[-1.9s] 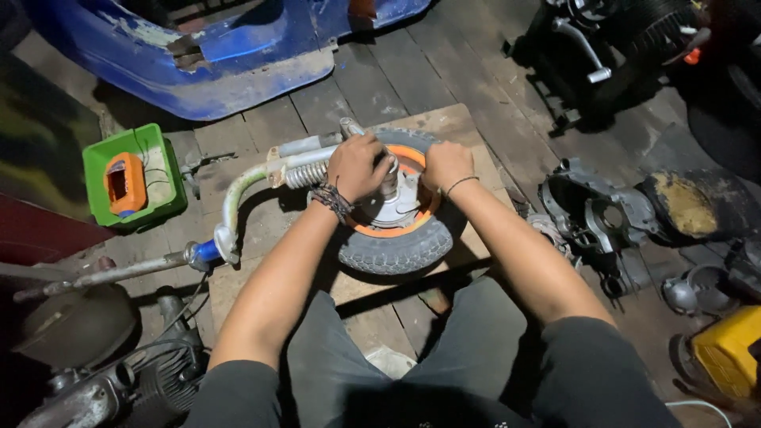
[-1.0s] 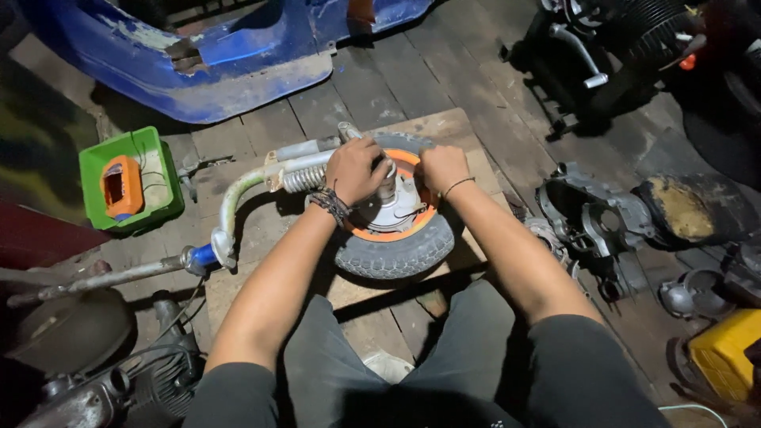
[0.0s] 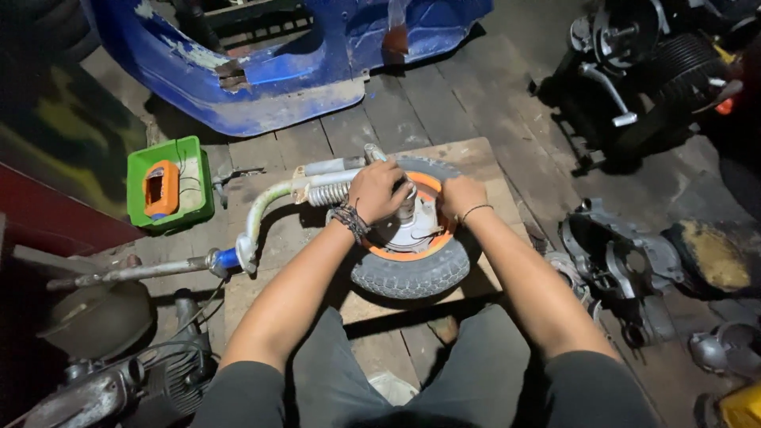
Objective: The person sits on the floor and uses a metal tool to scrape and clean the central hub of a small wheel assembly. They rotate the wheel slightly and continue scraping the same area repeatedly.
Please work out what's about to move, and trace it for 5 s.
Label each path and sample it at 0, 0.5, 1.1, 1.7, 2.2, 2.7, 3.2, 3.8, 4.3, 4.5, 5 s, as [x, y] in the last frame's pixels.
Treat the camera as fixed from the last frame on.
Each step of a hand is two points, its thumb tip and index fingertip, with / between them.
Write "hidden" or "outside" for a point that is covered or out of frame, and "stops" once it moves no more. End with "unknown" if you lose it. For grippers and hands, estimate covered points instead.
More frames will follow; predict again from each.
thin metal scraping tool: hidden hidden hidden hidden hidden [445, 177] [454, 175] [464, 173] [451, 187] [438, 210] [440, 194]
right hand: [445, 203]/[448, 201] [442, 186]/[446, 184] [442, 201]/[446, 197] [440, 191]/[445, 185] [445, 197]/[448, 194] [443, 176]/[449, 173] [437, 210]/[444, 204] [473, 160]/[479, 156] [451, 189]/[457, 184] [438, 214]/[445, 209] [444, 197]/[453, 188]

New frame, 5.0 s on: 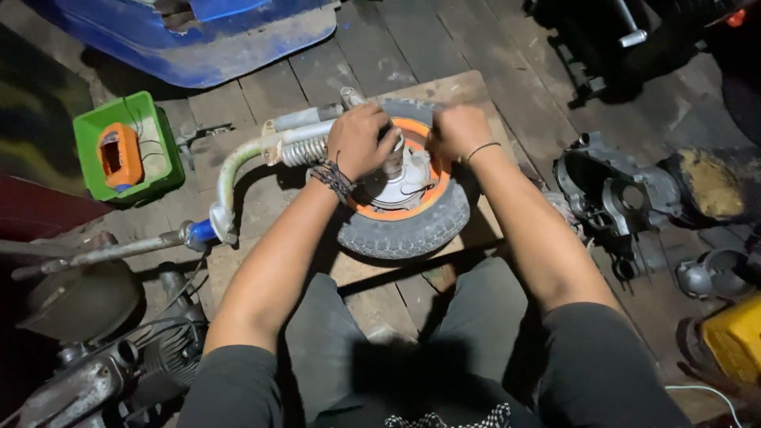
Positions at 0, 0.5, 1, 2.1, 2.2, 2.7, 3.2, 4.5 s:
thin metal scraping tool: [428, 140] hidden hidden hidden hidden [432, 119] hidden [437, 122]
left hand: [396, 131]/[386, 133] [393, 134]/[385, 135] [394, 134]/[387, 133] [393, 132]/[385, 133] [393, 131]/[386, 133] [393, 135]/[386, 133] [393, 130]/[386, 133] [383, 123]/[371, 124]
right hand: [433, 143]/[443, 132] [421, 137]/[427, 135] [419, 136]/[424, 132] [422, 129]/[428, 122] [421, 142]/[421, 133] [434, 111]/[441, 108] [428, 138]/[436, 135] [445, 114]/[448, 112]

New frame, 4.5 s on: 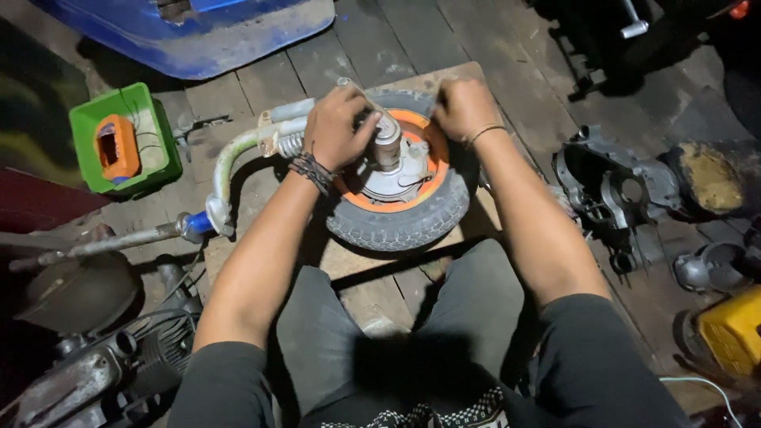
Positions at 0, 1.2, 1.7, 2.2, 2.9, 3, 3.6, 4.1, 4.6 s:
thin metal scraping tool: [433, 114] [455, 101] [433, 112] [435, 112] [438, 112] [433, 111] [413, 113] [416, 111] [428, 103]
left hand: [378, 113]/[366, 115] [381, 121]/[370, 122] [382, 120]/[371, 121] [382, 119]/[372, 119] [382, 119]/[372, 120] [381, 123]/[372, 122] [401, 110]/[385, 118] [397, 109]/[381, 112] [395, 112]/[380, 115]
right hand: [441, 106]/[444, 104] [457, 98]/[463, 93] [431, 118]/[434, 111] [438, 105]/[445, 103] [443, 105]/[447, 99] [438, 101]/[442, 98] [419, 115]/[422, 111] [419, 116]/[424, 111] [431, 98]/[435, 92]

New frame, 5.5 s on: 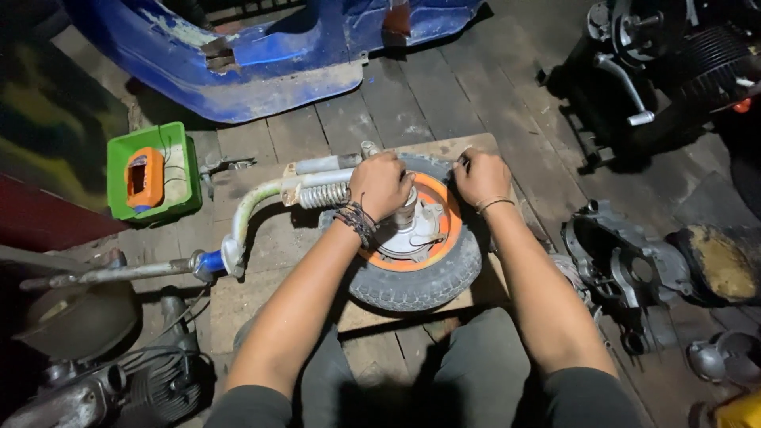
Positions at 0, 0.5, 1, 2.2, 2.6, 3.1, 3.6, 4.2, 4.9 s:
thin metal scraping tool: [453, 170] [451, 178] [443, 176] [440, 173] [440, 178] [436, 174] [452, 156] [445, 172] [443, 167]
right hand: [457, 168]/[463, 163] [455, 175]/[458, 172] [447, 174]/[450, 172] [442, 171]/[448, 167] [446, 174]/[449, 171] [439, 174]/[442, 171] [452, 152]/[459, 148] [450, 169]/[452, 161] [447, 162]/[451, 158]

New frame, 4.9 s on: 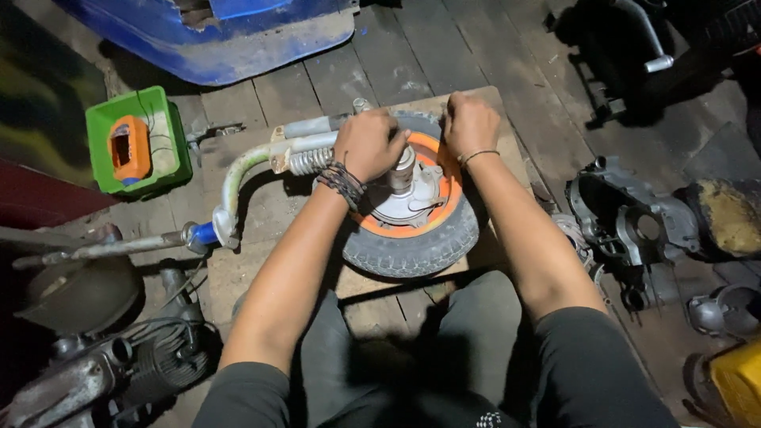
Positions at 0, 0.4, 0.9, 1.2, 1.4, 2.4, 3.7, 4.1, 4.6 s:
thin metal scraping tool: [445, 124] [425, 124] [429, 113] [417, 121] [418, 123] [400, 129] [439, 135] [429, 135] hidden
right hand: [449, 118]/[453, 113] [430, 124]/[431, 118] [437, 105]/[440, 105] [422, 120]/[427, 119] [423, 120]/[427, 118] [402, 125]/[406, 125] [440, 136]/[442, 130] [432, 143]/[437, 138] [431, 158]/[438, 149]

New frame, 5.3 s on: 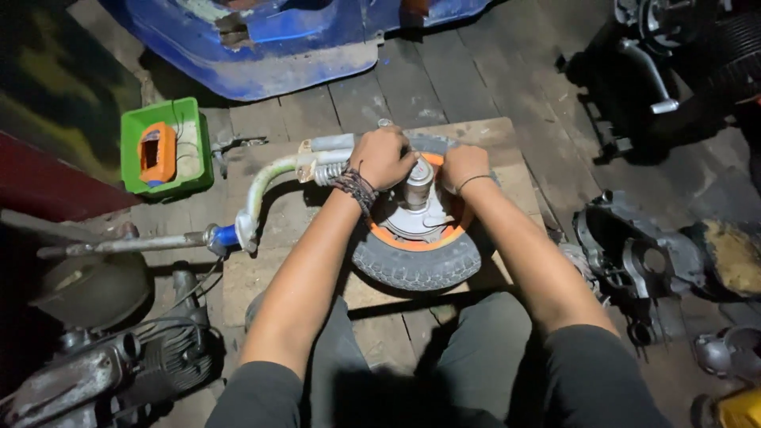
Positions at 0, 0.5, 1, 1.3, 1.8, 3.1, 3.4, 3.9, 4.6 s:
thin metal scraping tool: hidden hidden [483, 150] [438, 163] hidden hidden hidden hidden hidden
right hand: [445, 168]/[453, 170] [435, 164]/[436, 166] [481, 145]/[499, 160] [439, 165]/[447, 162] [454, 171]/[462, 177] [450, 172]/[460, 177] [453, 173]/[464, 178] [452, 175]/[461, 178] [460, 168]/[472, 165]

